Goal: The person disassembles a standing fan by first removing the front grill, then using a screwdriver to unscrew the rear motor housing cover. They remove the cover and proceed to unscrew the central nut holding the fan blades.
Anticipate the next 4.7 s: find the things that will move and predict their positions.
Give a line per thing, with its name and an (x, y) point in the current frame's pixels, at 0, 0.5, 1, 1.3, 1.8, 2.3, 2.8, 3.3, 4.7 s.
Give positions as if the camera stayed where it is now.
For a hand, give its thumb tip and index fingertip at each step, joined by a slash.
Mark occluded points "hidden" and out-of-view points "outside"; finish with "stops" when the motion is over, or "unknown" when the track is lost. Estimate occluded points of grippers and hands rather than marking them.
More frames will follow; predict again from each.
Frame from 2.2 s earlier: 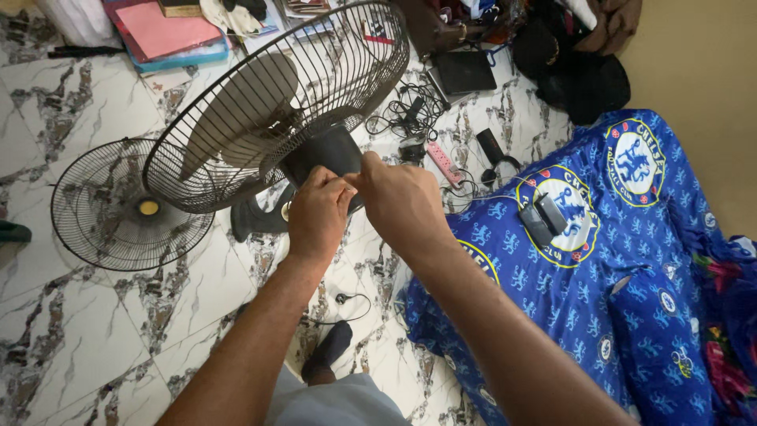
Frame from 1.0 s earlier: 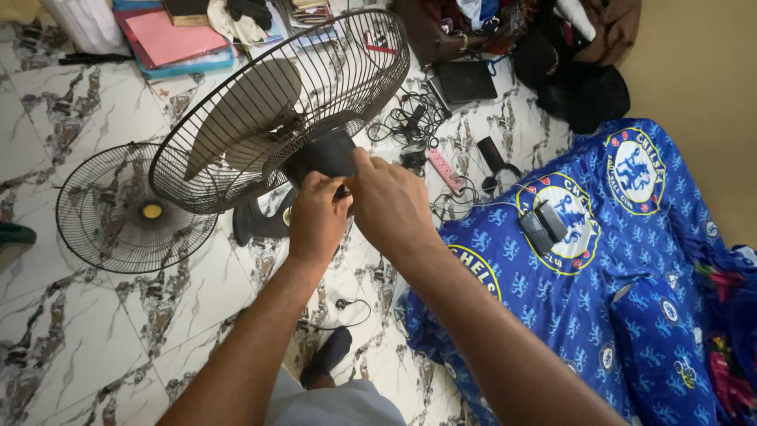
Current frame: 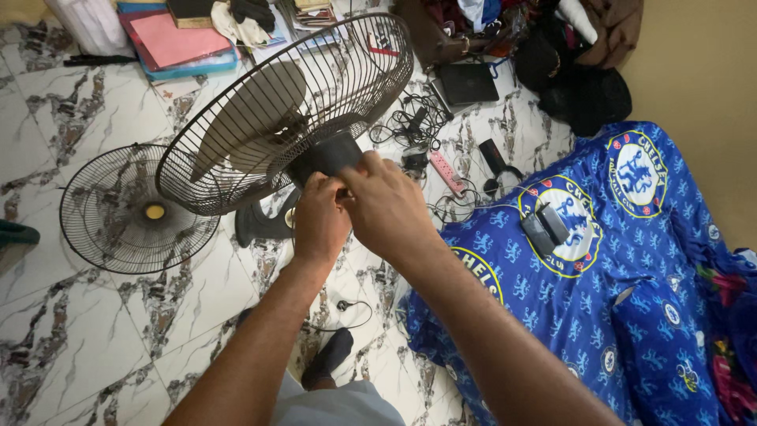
clear-handled tester screwdriver: hidden hidden hidden hidden hidden (400, 216) (478, 246) (362, 238) hidden
small black oscillation knob: (342, 194) (343, 195) (343, 194) (342, 195) (349, 191) (361, 207) (363, 223) (252, 252) (121, 251)
left hand: (342, 196)/(342, 187) (350, 198)/(343, 190) (346, 197)/(341, 193) (346, 197)/(346, 188) (356, 196)/(351, 184) (376, 210)/(366, 198) (380, 227)/(365, 213) (280, 255)/(258, 240) (128, 245)/(121, 250)
right hand: (345, 200)/(350, 187) (359, 196)/(353, 180) (355, 196)/(350, 188) (351, 186)/(364, 181) (366, 197)/(361, 181) (404, 203)/(411, 201) (484, 238)/(489, 239) (349, 250)/(351, 264) (159, 245)/(159, 246)

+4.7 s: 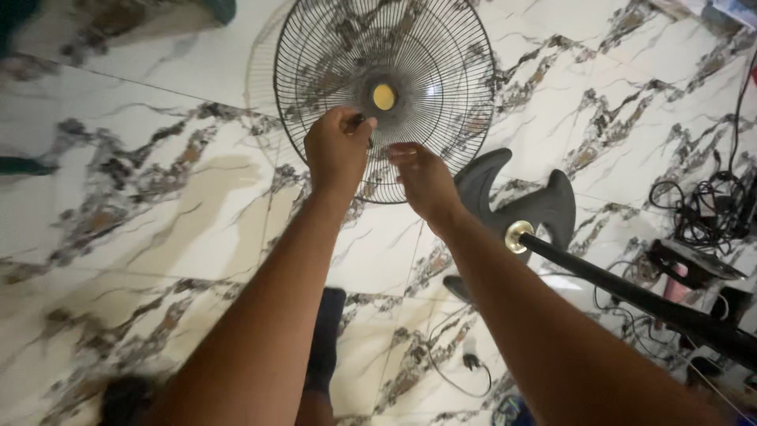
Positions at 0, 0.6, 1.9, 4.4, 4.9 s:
clear-handled tester screwdriver: hidden (373, 165) hidden outside outside
small black oscillation knob: (358, 123) (366, 159) hidden hidden (459, 181)
left hand: (374, 123)/(359, 120) (355, 146)/(348, 149) (304, 255)/(383, 237) outside outside
right hand: (401, 155)/(393, 152) (377, 169)/(372, 161) unknown

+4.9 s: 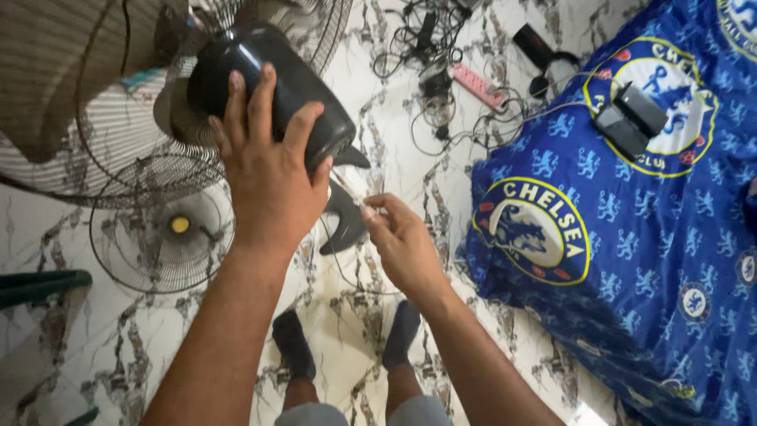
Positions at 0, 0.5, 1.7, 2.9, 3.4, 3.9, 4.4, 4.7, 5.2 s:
clear-handled tester screwdriver: (360, 201) (354, 197) (356, 196) (364, 193) (363, 190) (363, 187) (348, 185) (350, 194) (344, 180)
black vented fan motor cover: (272, 97) (275, 93) (276, 98) hidden hidden (321, 117) (262, 88) (263, 87) (255, 99)
left hand: (329, 160)/(317, 112) (326, 162)/(316, 113) (328, 163)/(318, 106) (338, 176)/(341, 177) (332, 175)/(338, 171) (332, 130)/(323, 100) (338, 125)/(329, 107) (341, 125)/(330, 111) (333, 132)/(327, 114)
right hand: (368, 215)/(363, 211) (369, 211)/(358, 214) (369, 200)/(344, 202) (379, 196)/(374, 192) (384, 190)/(370, 200) (379, 182)/(342, 190) (349, 194)/(341, 170) (351, 191)/(344, 183) (349, 191)/(349, 178)

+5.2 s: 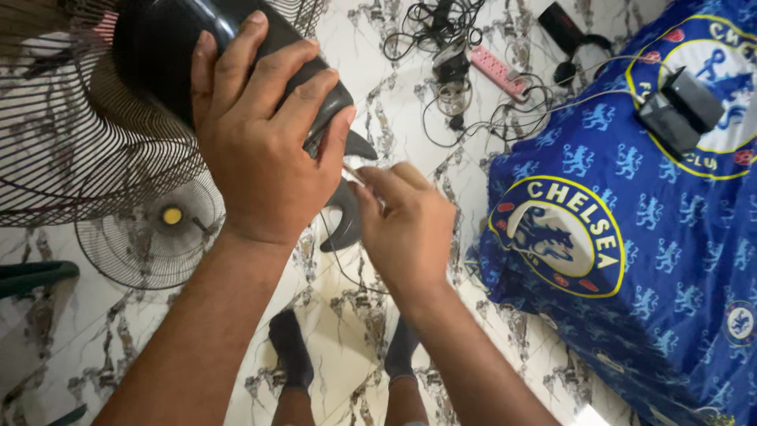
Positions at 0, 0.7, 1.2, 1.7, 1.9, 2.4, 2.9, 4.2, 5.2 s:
clear-handled tester screwdriver: (355, 176) (347, 173) (310, 170) (316, 157) (338, 151) (348, 146) (334, 163) (353, 160) (357, 174)
black vented fan motor cover: (231, 65) (227, 57) (172, 42) (224, 75) (251, 89) (289, 105) (266, 97) (264, 87) (267, 96)
left hand: (340, 112)/(331, 88) (324, 126)/(301, 56) (263, 109)/(201, 24) (241, 135)/(162, 62) (257, 136)/(200, 86) (292, 125)/(262, 110) (273, 129)/(242, 84) (274, 101)/(237, 68) (277, 113)/(233, 75)
right hand: (361, 190)/(361, 173) (342, 182)/(348, 170) (311, 187)/(298, 150) (340, 168)/(330, 163) (357, 165)/(358, 159) (365, 166)/(364, 157) (346, 171)/(358, 169) (341, 165)/(364, 164) (350, 176)/(362, 168)

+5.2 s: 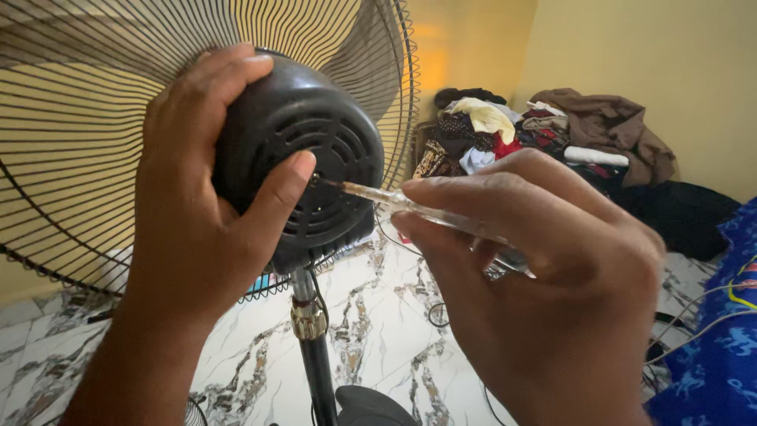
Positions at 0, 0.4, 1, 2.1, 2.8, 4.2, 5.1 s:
clear-handled tester screwdriver: (414, 208) (400, 204) (407, 199) (431, 182) (441, 173) (442, 176) (450, 176)
black vented fan motor cover: (296, 154) (296, 152) (294, 143) (281, 136) stops
left hand: (303, 162)/(262, 73) (197, 115)/(263, 72) (239, 105)/(223, 58) (316, 170)/(374, 129) (332, 164)/(377, 144) (353, 147)/(385, 152) (342, 202)/(371, 183)
right hand: (402, 219)/(423, 187) (421, 197)/(439, 197) (435, 200)/(459, 204) (450, 207)/(469, 178) (473, 193)/(468, 165) (452, 206)/(445, 149) (465, 195)/(477, 168)

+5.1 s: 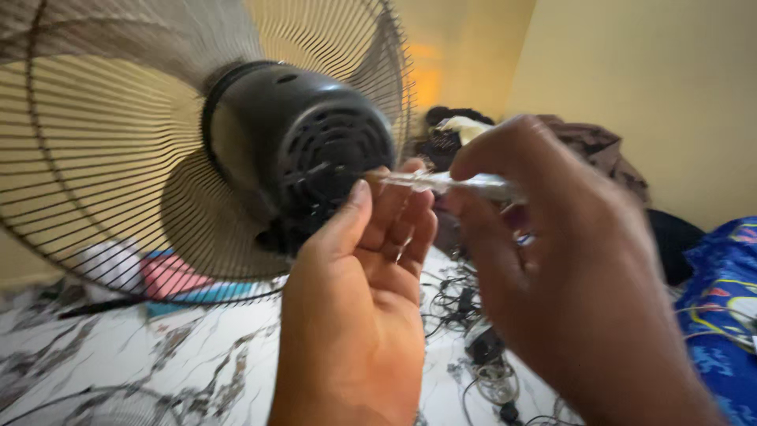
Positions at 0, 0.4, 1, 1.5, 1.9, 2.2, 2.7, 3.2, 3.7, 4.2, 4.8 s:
clear-handled tester screwdriver: (447, 182) (436, 176) (403, 185) (404, 191) (406, 195) (403, 194) (398, 197) (422, 214) (442, 250) (476, 281) (456, 279)
black vented fan motor cover: (305, 142) (305, 142) (287, 184) (307, 169) (271, 165) (274, 157) (268, 163) (277, 157) (294, 173) (321, 180) (317, 184)
left hand: (354, 203)/(378, 189) (231, 215)/(278, 263) (209, 181)/(351, 206) (221, 139)/(299, 142) (215, 194)/(308, 176) (219, 190)/(312, 160) (226, 199)/(315, 164) (239, 202)/(321, 179) (256, 223)/(342, 191) (272, 221)/(355, 212) (279, 220)/(370, 210)
right hand: (459, 198)/(469, 177) (477, 173)/(479, 198) (409, 193)/(405, 178) (385, 206)/(395, 189) (403, 207)/(425, 183) (411, 208)/(421, 194) (416, 230)/(416, 192) (424, 232)/(431, 202) (474, 288)/(464, 261) (472, 257)/(439, 269) (456, 241)/(386, 247)

